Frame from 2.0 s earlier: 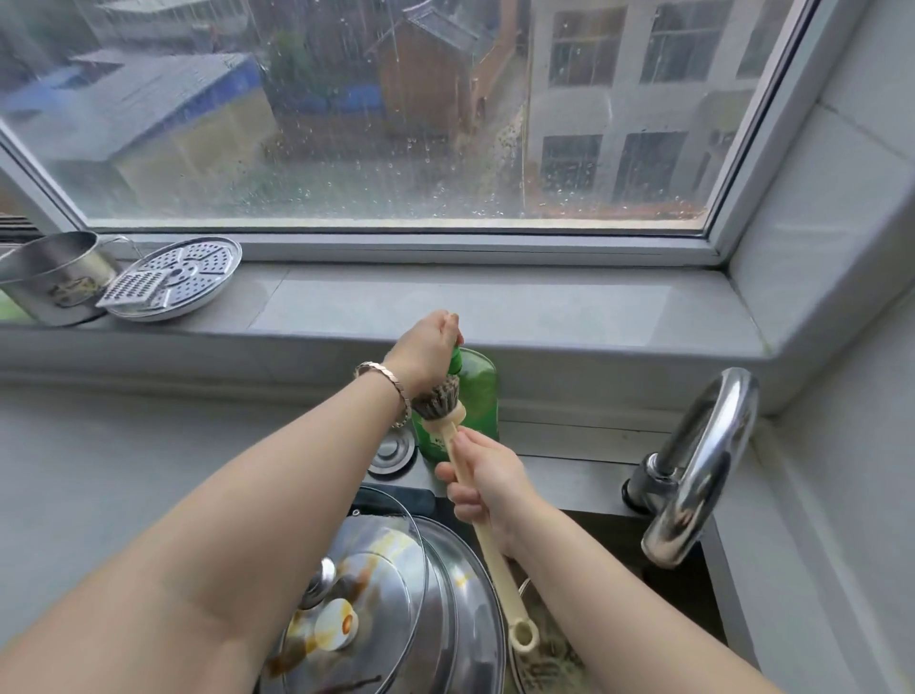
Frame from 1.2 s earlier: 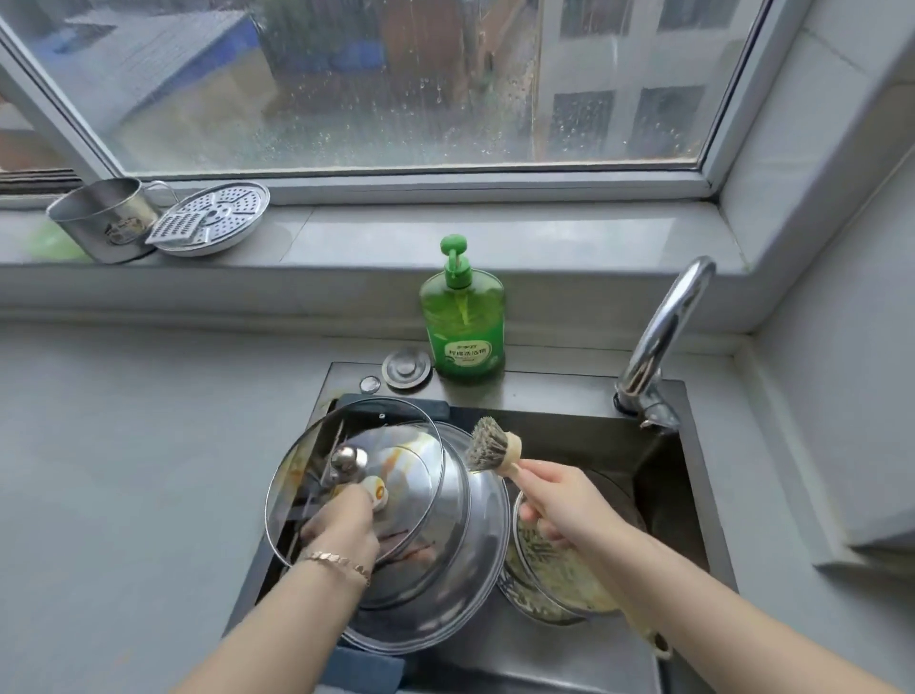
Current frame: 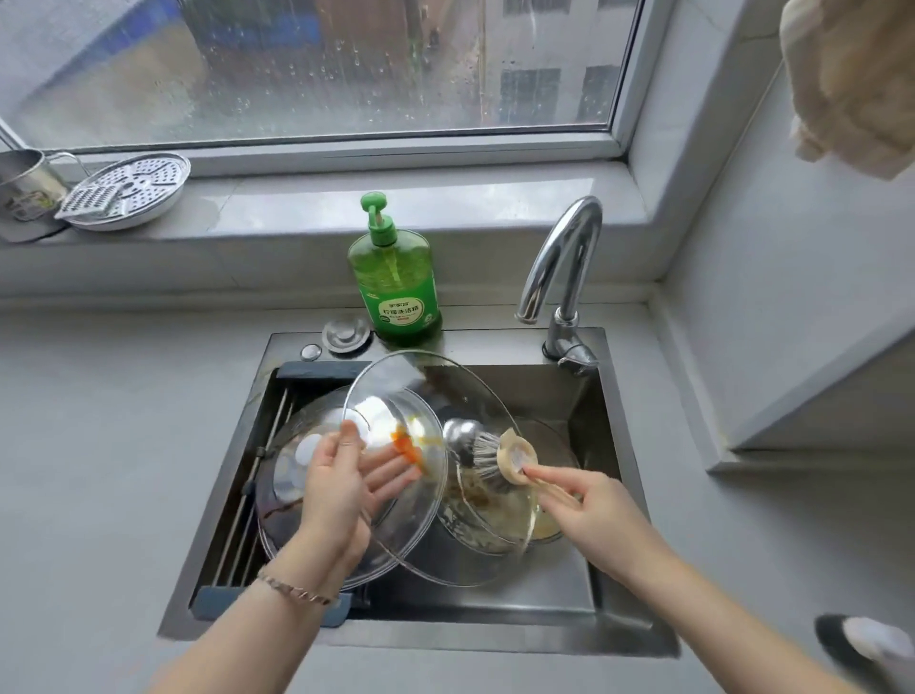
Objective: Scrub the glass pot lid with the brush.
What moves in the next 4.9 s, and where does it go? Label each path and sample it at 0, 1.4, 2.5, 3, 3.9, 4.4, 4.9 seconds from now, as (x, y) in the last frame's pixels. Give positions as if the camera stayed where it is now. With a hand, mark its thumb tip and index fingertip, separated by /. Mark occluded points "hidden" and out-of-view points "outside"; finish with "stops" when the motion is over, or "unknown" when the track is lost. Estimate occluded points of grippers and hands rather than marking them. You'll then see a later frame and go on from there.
long-handled beige dish brush: (515, 456) (469, 550) (577, 468) (547, 487) (577, 409) (523, 426) (542, 419)
glass pot lid with metal knob: (440, 467) (479, 465) (456, 443) (471, 471) (511, 507) (483, 471) (481, 473)
left hand: (352, 420)/(368, 433) (376, 435)/(430, 448) (352, 429)/(408, 439) (373, 434)/(422, 458) (460, 446)/(487, 462) (446, 449)/(458, 458) (457, 471)/(461, 466)
right hand: (534, 485)/(516, 454) (517, 597)/(475, 570) (593, 495)/(573, 472) (568, 521)/(545, 502) (530, 441)/(547, 461) (537, 449)/(514, 415) (556, 429)/(533, 406)

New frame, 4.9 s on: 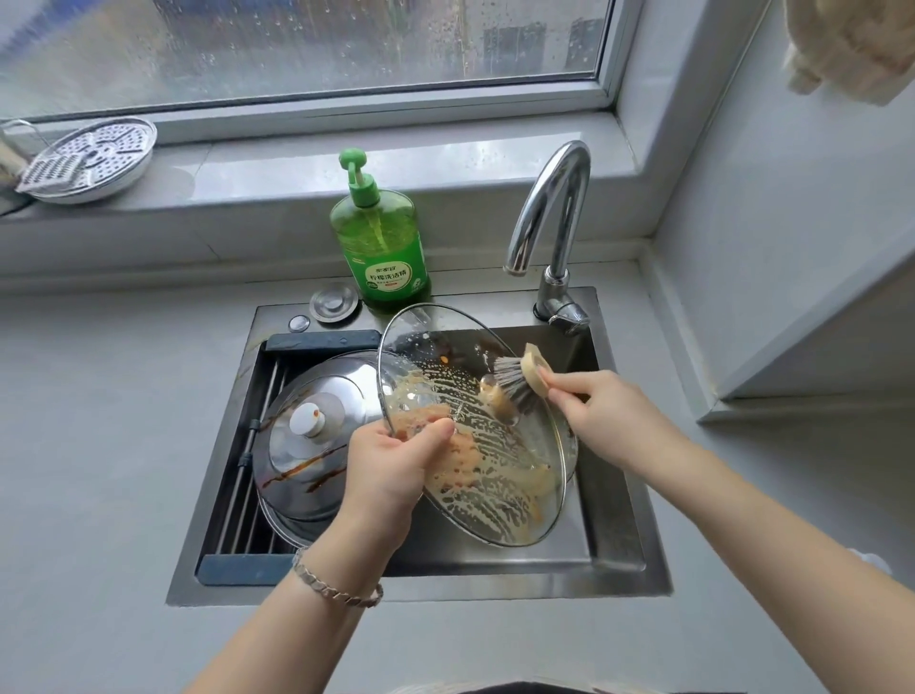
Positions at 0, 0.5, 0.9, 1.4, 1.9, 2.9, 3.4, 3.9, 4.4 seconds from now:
long-handled beige dish brush: (533, 372) (537, 392) (550, 370) (524, 429) (564, 428) (595, 424) (499, 371) (533, 329) (534, 422)
glass pot lid with metal knob: (473, 424) (465, 422) (463, 411) (456, 423) (440, 406) (453, 431) (477, 469) (472, 408) (472, 414)
left hand: (450, 426)/(454, 421) (427, 422)/(430, 416) (426, 412)/(429, 404) (425, 427)/(426, 421) (406, 414)/(405, 402) (403, 423)/(405, 415) (423, 400)/(433, 399) (386, 398)/(448, 407) (370, 390)/(427, 401)
right hand: (547, 381)/(524, 361) (554, 412)/(536, 381) (561, 390)/(543, 362) (542, 459)/(513, 428) (574, 452)/(549, 421) (606, 444)/(592, 411) (479, 438)/(507, 425) (485, 356)/(511, 368) (555, 453)/(528, 404)

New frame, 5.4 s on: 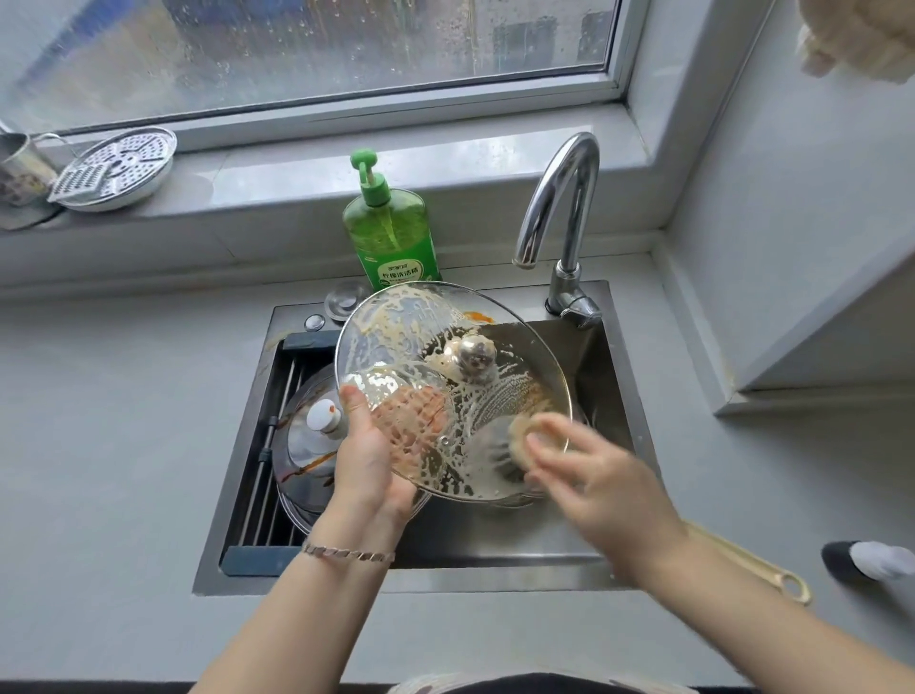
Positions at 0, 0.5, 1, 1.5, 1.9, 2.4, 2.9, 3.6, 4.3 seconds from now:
long-handled beige dish brush: (529, 441) (529, 438) (591, 386) (569, 393) (576, 374) (591, 379) (559, 374) (568, 352) (558, 341)
glass pot lid with metal knob: (453, 391) (453, 396) (466, 400) (466, 411) (473, 422) (469, 423) (482, 440) (490, 456) (492, 457)
left hand: (353, 376)/(408, 380) (353, 379)/(404, 384) (358, 376)/(415, 382) (355, 383)/(415, 397) (361, 389)/(418, 406) (358, 392)/(415, 403) (374, 384)/(420, 410) (434, 419)/(437, 443) (453, 426)/(448, 436)
right hand: (528, 469)/(519, 453) (529, 462)/(520, 447) (585, 404)/(579, 390) (570, 417)/(563, 397) (571, 394)/(566, 377) (582, 399)/(579, 382) (565, 392)/(559, 371) (566, 362)/(561, 348) (553, 353)/(552, 334)

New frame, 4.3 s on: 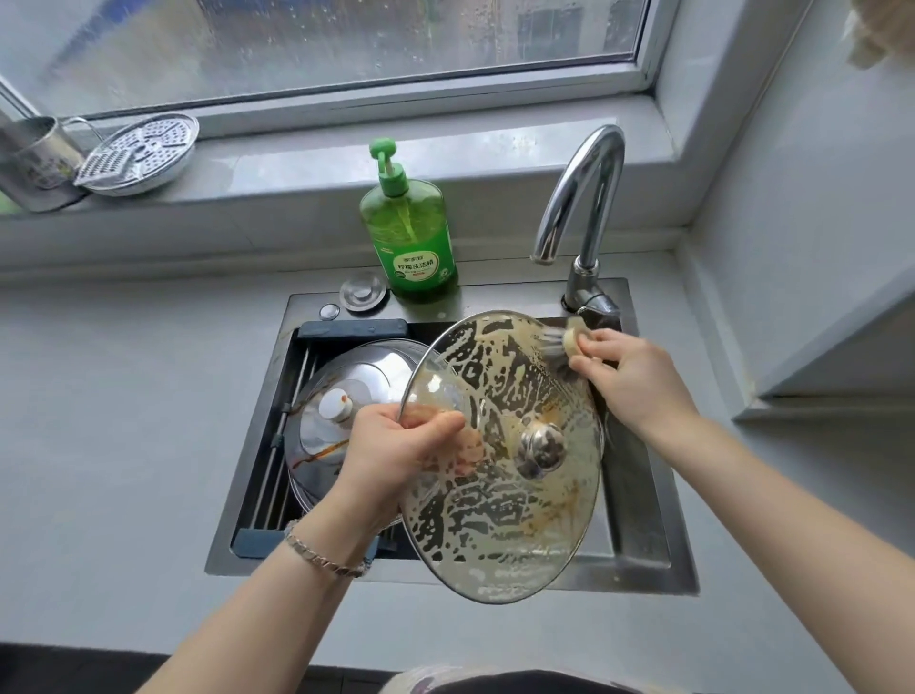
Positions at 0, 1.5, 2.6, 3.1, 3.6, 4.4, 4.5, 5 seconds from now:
long-handled beige dish brush: (573, 339) (654, 347) (697, 370) (547, 387) (539, 437) (563, 345) (605, 336) (511, 359)
glass pot lid with metal knob: (502, 455) (565, 404) (535, 436) (523, 423) (521, 427) (578, 454) (572, 459) (569, 458)
left hand: (464, 421)/(459, 431) (549, 417)/(540, 443) (452, 495)/(468, 396) (466, 496)/(469, 382) (473, 503)/(473, 390) (499, 515)/(511, 395) (499, 518)/(511, 399) (490, 513)/(515, 403)
right hand: (568, 352)/(568, 332) (629, 320)/(625, 365) (669, 410)/(667, 405) (600, 426)/(549, 387) (581, 463)/(540, 408) (582, 379)/(563, 348) (612, 364)/(596, 338) (538, 389)/(515, 357)

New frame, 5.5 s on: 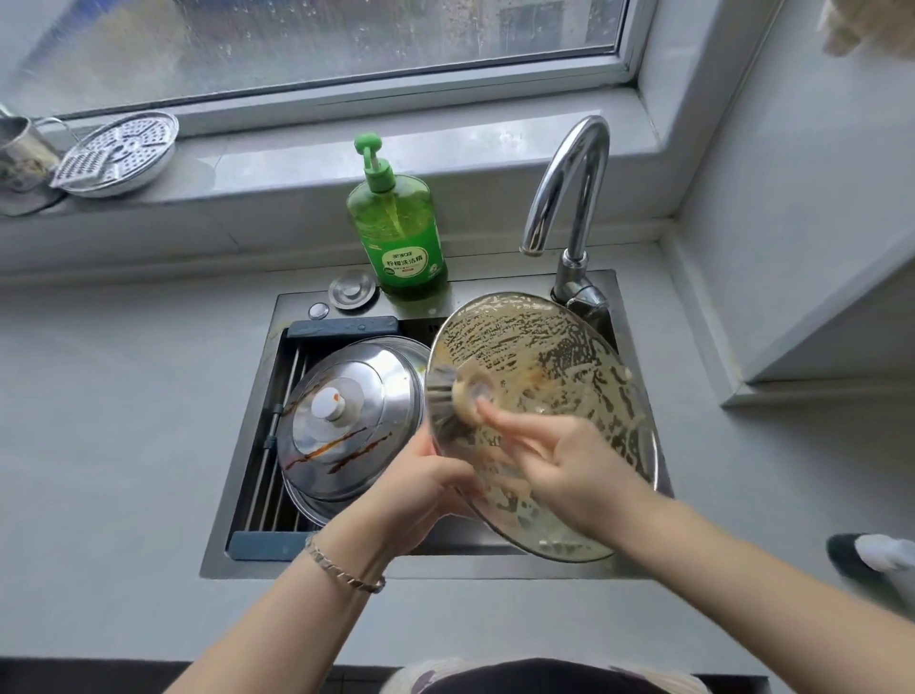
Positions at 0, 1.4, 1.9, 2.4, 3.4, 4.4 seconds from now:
long-handled beige dish brush: (472, 393) (487, 450) (561, 420) (591, 427) (551, 371) (577, 360)
glass pot lid with metal knob: (542, 418) (496, 371) (479, 376) (475, 387) (507, 410) (510, 468)
left hand: (483, 496)/(499, 411) (442, 461)/(449, 384) (435, 460)/(432, 381) (436, 470)/(425, 386) (441, 488)/(447, 386) (446, 480)/(460, 426)
right hand: (499, 443)/(469, 402) (523, 486)/(484, 473) (586, 449)/(546, 424) (616, 448)/(581, 431) (578, 398)/(550, 373) (592, 385)/(575, 366)

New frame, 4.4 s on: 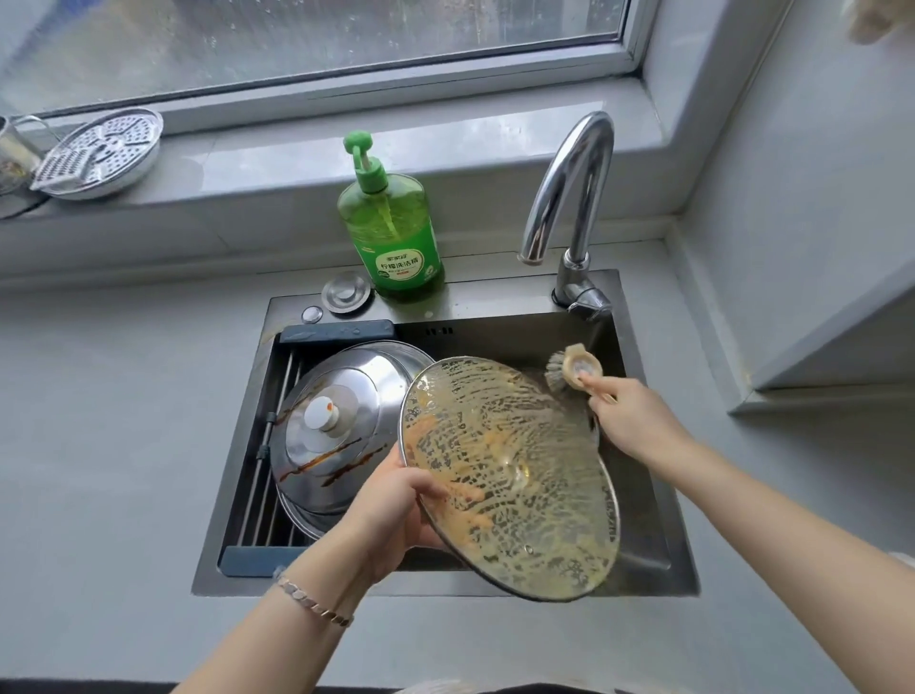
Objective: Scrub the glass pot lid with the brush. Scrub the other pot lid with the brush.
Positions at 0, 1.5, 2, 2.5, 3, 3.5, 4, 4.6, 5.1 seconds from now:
long-handled beige dish brush: (579, 369) (565, 354) (409, 238) (374, 214) (376, 217) (462, 346) (507, 395) (517, 395) (595, 394)
glass pot lid with metal knob: (510, 475) (517, 437) (511, 427) stops
steel pot lid with white knob: (339, 432) (339, 432) (339, 432) (339, 432) (339, 432) (339, 432) (334, 415) (328, 394) (448, 443)
left hand: (441, 502)/(456, 443) (489, 353)/(499, 352) (356, 99)/(356, 91) (373, 114)/(389, 162) (367, 115)/(380, 146) (361, 417)/(365, 415) unknown
right hand: (594, 396)/(576, 375) (571, 384)/(559, 354) (410, 254)/(397, 253) (390, 243)/(368, 235) (388, 238)/(366, 236) (465, 350)/(463, 377) (517, 402)/(507, 420) (525, 402)/(514, 423) (606, 423)/(582, 408)

